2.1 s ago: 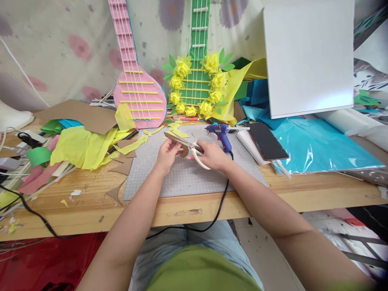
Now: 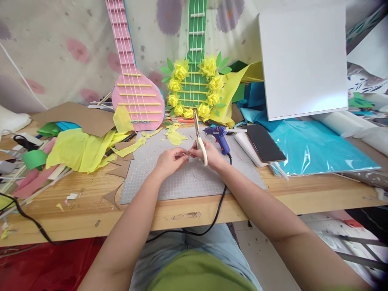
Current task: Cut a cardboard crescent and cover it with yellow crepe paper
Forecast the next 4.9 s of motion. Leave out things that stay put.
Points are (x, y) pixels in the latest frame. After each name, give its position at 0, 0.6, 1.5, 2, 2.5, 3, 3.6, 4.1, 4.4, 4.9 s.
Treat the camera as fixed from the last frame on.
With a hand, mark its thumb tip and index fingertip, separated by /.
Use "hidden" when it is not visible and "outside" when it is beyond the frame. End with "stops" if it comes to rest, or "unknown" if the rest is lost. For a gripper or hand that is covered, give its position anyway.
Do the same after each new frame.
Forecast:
white-handled scissors: (199, 141) (198, 140) (192, 152) (192, 151) (197, 148) (195, 152) stops
brown cardboard crescent: (184, 154) (165, 143) (160, 141) (160, 141) (161, 139) (165, 137) stops
left hand: (187, 154)/(187, 152) (183, 144)/(182, 144) (175, 140)/(176, 139) (175, 139)/(176, 140) (177, 141)/(176, 142) (182, 146)/(179, 144) stops
right hand: (188, 151)/(194, 148) (187, 149)/(195, 148) (185, 160)/(194, 154) (186, 158)/(196, 155) (191, 156)/(200, 154) (191, 161)/(197, 154) (189, 162)/(196, 155) stops

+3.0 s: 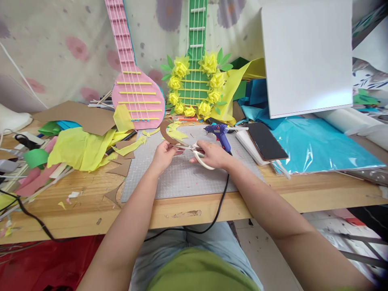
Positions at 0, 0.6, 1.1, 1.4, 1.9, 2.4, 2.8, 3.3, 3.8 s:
brown cardboard crescent: (165, 135) (165, 135) (164, 135) (164, 134) (164, 134) (164, 134) (165, 135) (175, 137) (175, 138)

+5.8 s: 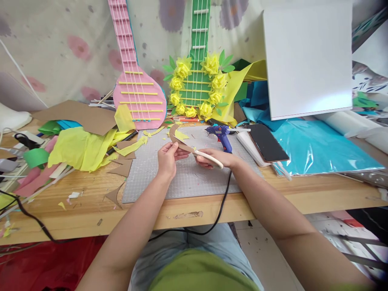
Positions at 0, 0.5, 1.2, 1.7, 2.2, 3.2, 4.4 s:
white-handled scissors: (201, 154) (205, 153) (205, 152) (199, 150) (204, 142) (203, 138) (194, 151)
brown cardboard crescent: (175, 140) (180, 140) (179, 141) (173, 140) (176, 140) (183, 153) (165, 134)
left hand: (180, 141)/(180, 147) (186, 143)/(186, 150) (184, 144)/(184, 150) (175, 143)/(173, 150) (179, 147)/(175, 150) (186, 147)/(186, 153) (171, 137)/(168, 139)
right hand: (196, 159)/(202, 162) (199, 156)/(203, 160) (202, 157)/(206, 161) (194, 157)/(201, 155) (195, 147)/(200, 148) (192, 148)/(199, 145) (190, 160)/(200, 157)

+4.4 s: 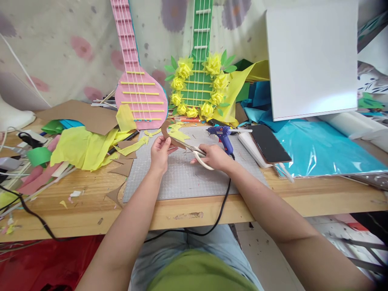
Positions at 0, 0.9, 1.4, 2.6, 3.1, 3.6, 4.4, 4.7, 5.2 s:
white-handled scissors: (195, 151) (197, 151) (198, 151) (203, 152) stops
brown cardboard crescent: (166, 134) (166, 135) (167, 136) (171, 139) (173, 140) (172, 140) (174, 141) stops
left hand: (172, 137)/(169, 139) (170, 137)/(168, 139) (171, 137)/(169, 140) (174, 139)/(173, 142) (177, 140)/(175, 144) (175, 140)/(174, 143) (176, 141)/(176, 143) stops
right hand: (191, 160)/(201, 157) (193, 160)/(203, 158) (194, 160)/(203, 157) (197, 161)/(207, 157) (199, 160)/(211, 157) stops

